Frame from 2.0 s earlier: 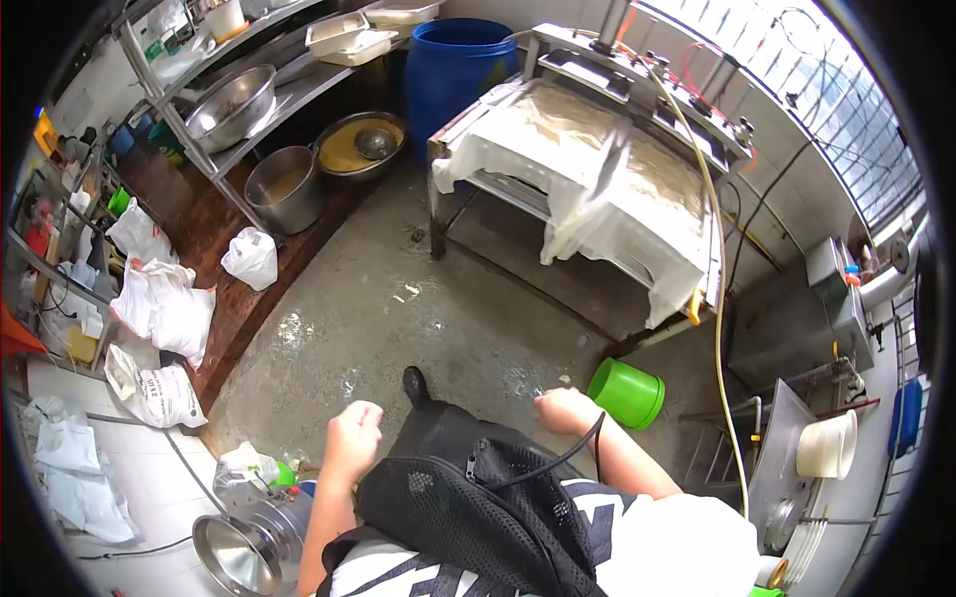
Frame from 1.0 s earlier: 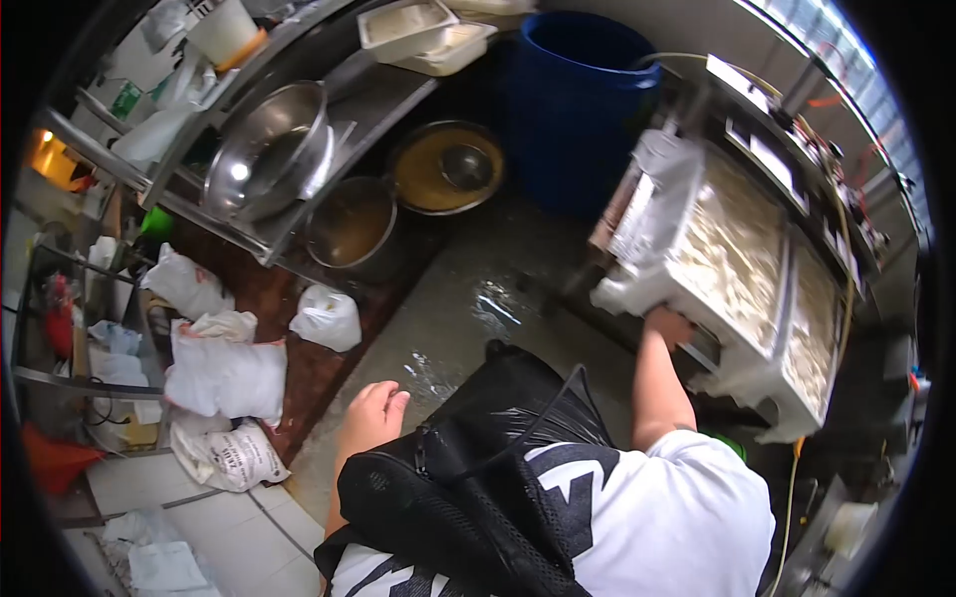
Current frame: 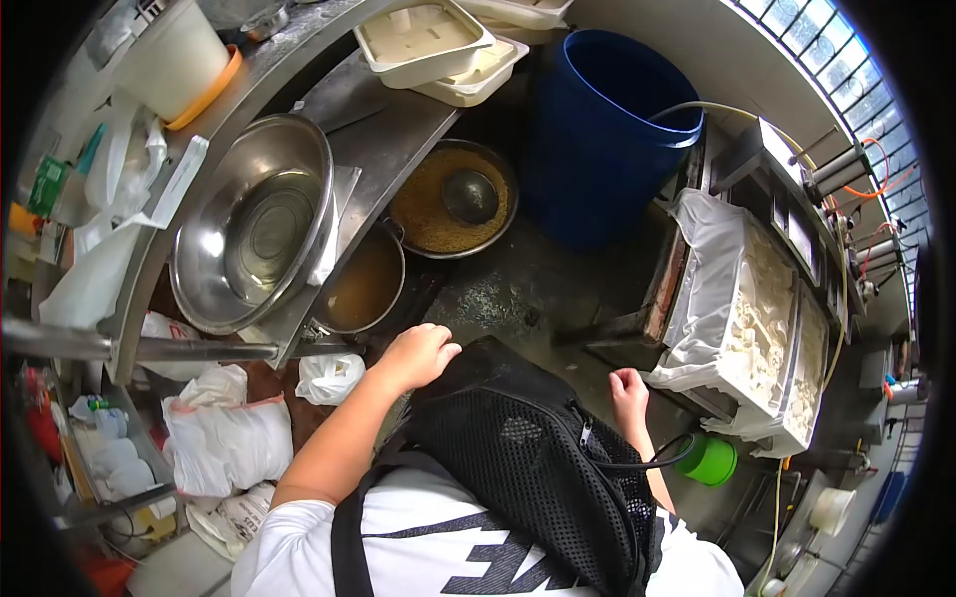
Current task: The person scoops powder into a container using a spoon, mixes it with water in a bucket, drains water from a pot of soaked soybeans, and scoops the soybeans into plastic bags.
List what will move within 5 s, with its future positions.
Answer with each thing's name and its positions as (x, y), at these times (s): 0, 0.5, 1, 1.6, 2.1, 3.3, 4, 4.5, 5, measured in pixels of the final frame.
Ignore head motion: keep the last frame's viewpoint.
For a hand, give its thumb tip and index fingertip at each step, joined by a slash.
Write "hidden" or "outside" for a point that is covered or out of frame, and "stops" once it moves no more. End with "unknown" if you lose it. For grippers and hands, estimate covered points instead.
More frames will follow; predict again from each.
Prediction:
steel mesh strainer bowl: (469, 196) (469, 196) (469, 196) (470, 198) (483, 191) (402, 146) hidden hidden (367, 129)
large steel stockpot: (360, 284) (360, 284) (360, 284) (360, 284) (360, 284) (360, 284) (376, 291) (387, 297) (415, 286)
left hand: (456, 349)/(446, 342) (383, 231)/(365, 196) (384, 213)/(370, 182) (383, 211)/(373, 183) (381, 209)/(370, 183) (386, 232)/(376, 208) (353, 321)/(361, 327) (360, 344)/(356, 344) (377, 331)/(372, 331)
right hand: (613, 375)/(617, 376) (551, 329)/(561, 320) (473, 242)/(477, 238) (468, 208)/(466, 212) (479, 207)/(472, 207) (442, 138)/(449, 135) (387, 225)/(387, 213) (417, 249)/(417, 254) (474, 251)/(473, 259)

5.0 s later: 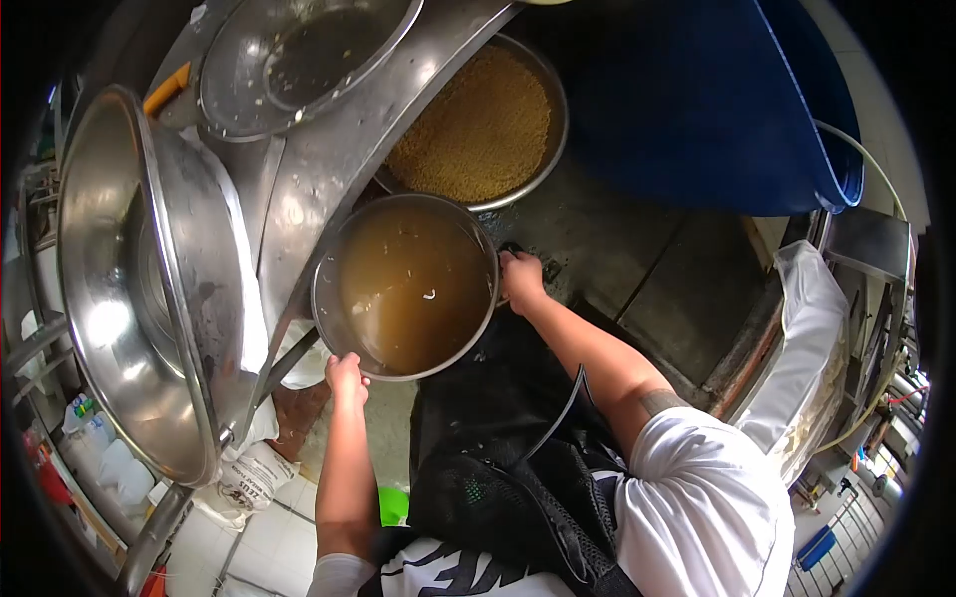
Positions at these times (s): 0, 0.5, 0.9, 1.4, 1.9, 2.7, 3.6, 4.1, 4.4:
large steel stockpot: (406, 287) (478, 244) (496, 222) (495, 218) (499, 204) (510, 193) (512, 166) (563, 205) (579, 211)
left hand: (355, 356)/(348, 353) (399, 314)/(383, 306) (407, 231)/(395, 234) (408, 164)/(397, 184) (442, 151)/(422, 173) (443, 144)/(419, 148) (468, 74)/(427, 69) (527, 160)/(481, 188) (523, 184)/(485, 208)
right hand: (503, 250)/(499, 262) (592, 226)/(595, 229) (593, 176)/(595, 176) (588, 143)/(590, 140) (581, 120)/(582, 119) (556, 99)/(559, 108) (501, 68)/(517, 78) (558, 150)/(579, 141) (560, 164)/(584, 152)

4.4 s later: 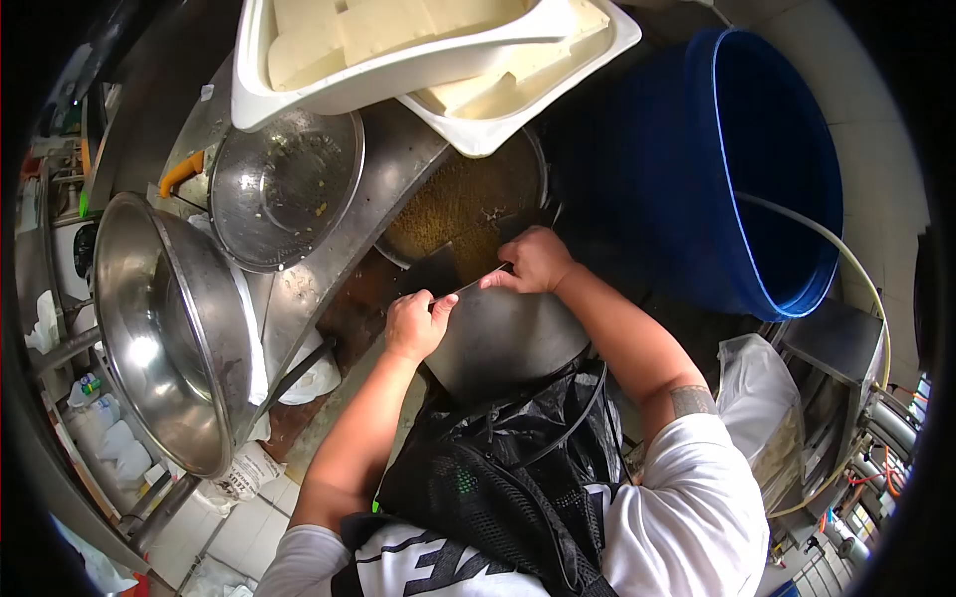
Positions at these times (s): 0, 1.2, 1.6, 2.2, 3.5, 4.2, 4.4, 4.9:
large steel stockpot: (500, 321) (498, 307) (482, 312) (493, 330) (478, 354) (329, 346) stops
left hand: (457, 297)/(430, 309) (444, 260)/(409, 279) (439, 287)/(405, 304) (445, 301)/(416, 317) (442, 333)/(413, 344) (321, 470)/(308, 458) (323, 494)/(315, 487) (314, 495)/(311, 493)
right hand: (485, 286)/(518, 265) (476, 248)/(524, 228) (470, 274)/(518, 245) (471, 289)/(513, 262) (469, 335)/(510, 303) (344, 374)/(347, 367) (338, 365)/(339, 359) (343, 323)/(375, 297)

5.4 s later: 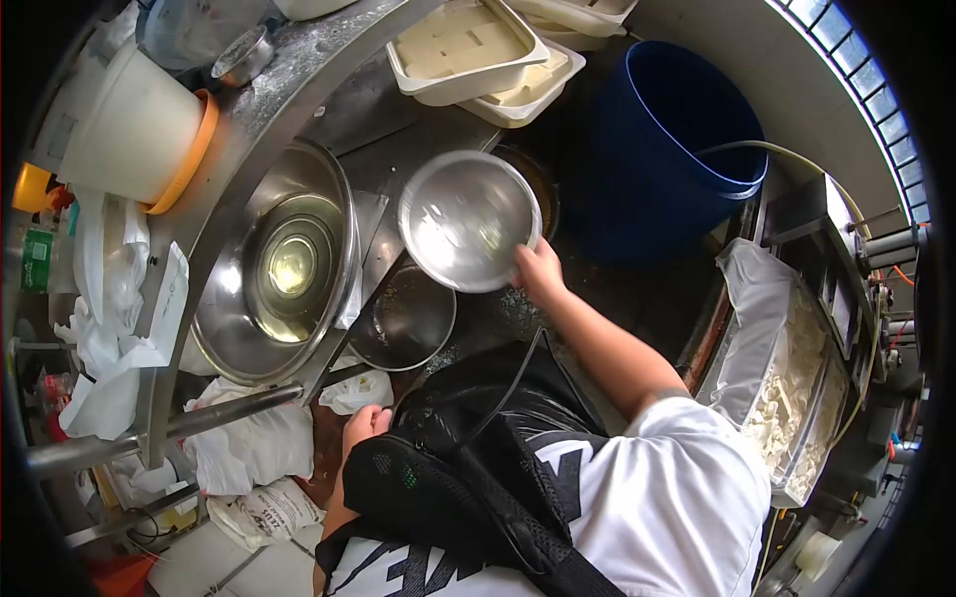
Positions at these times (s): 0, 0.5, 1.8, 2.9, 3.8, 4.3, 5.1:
steel mesh strainer bowl: (469, 221) (508, 217) (508, 217) hidden hidden hidden hidden
left hand: (389, 414)/(381, 413) (392, 390)/(385, 389) (650, 592)/(652, 584) outside outside outside outside
right hand: (518, 249)/(514, 241) (526, 289)/(523, 294) outside outside outside outside outside

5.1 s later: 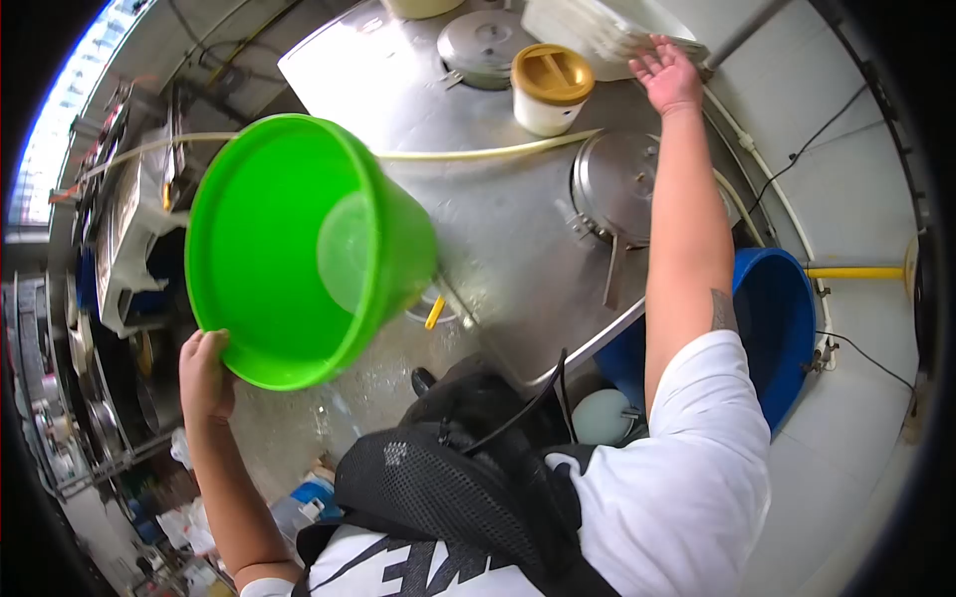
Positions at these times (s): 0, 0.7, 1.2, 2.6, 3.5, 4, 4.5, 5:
green plastic bucket: (306, 251) (260, 419) (289, 454) (287, 378) (314, 364) (336, 320) (341, 307) (341, 307)
long-handled metal ladle: (437, 266) (437, 266) (407, 269) (575, 424) stops
light metal pot with handles: (430, 279) (430, 279) (430, 279) (430, 279) (426, 297) (410, 358) (387, 369) (343, 340)
left hand: (220, 330)/(232, 324) (252, 457)/(259, 455) (281, 487)/(284, 484) (280, 408)/(283, 407) (302, 388)/(306, 388) (322, 348)/(326, 345) (302, 404)/(304, 404) (262, 440)/(266, 438)
right hand: (670, 47)/(659, 40) (351, 358)/(361, 361) (347, 351)/(350, 355) (503, 402)/(517, 398) (422, 336)/(431, 335) (424, 383)/(434, 383) (402, 397)/(421, 391) (340, 356)/(368, 350)

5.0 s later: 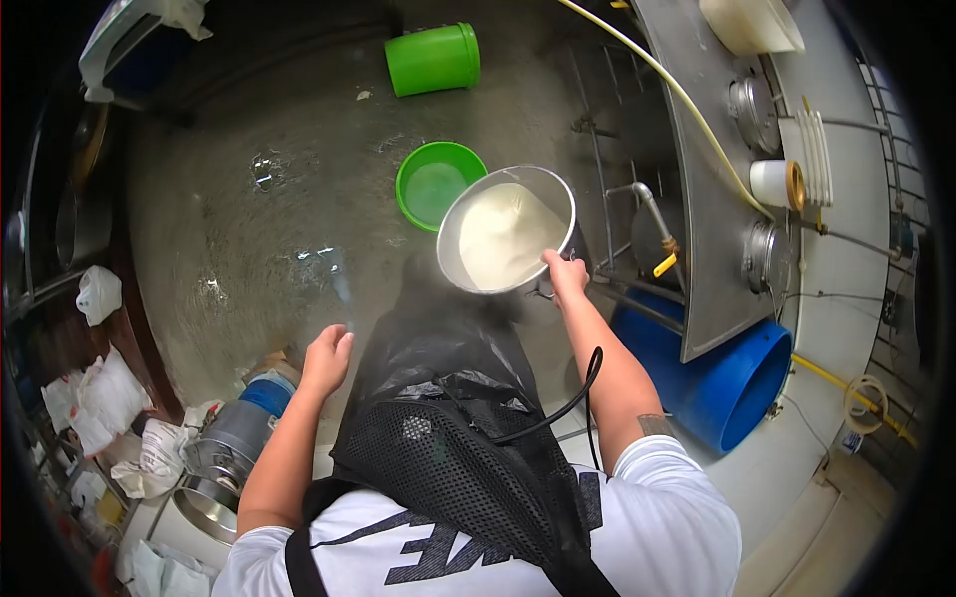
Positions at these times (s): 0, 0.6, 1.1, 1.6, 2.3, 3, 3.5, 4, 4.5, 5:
light metal pot with handles: (511, 231) (497, 232) (496, 233) (491, 224) (487, 221) (484, 219) (482, 214) (505, 227) (560, 241) (574, 201)
left hand: (348, 335)/(343, 330) (340, 345)/(336, 338) (351, 333)/(348, 324) (348, 317)/(347, 308) (339, 309)/(339, 300) (327, 308)/(331, 308) (320, 319)/(325, 315) (369, 321)/(369, 317) (441, 336)/(432, 332) (459, 345)/(451, 338)
right hand: (547, 255)/(568, 262) (528, 208)/(541, 228) (520, 200)/(558, 205) (501, 182)/(549, 187) (481, 162)/(532, 166) (460, 144)/(516, 147) (450, 134)/(502, 137) (538, 193)/(549, 199) (573, 283)/(572, 287) (567, 259)/(567, 256)

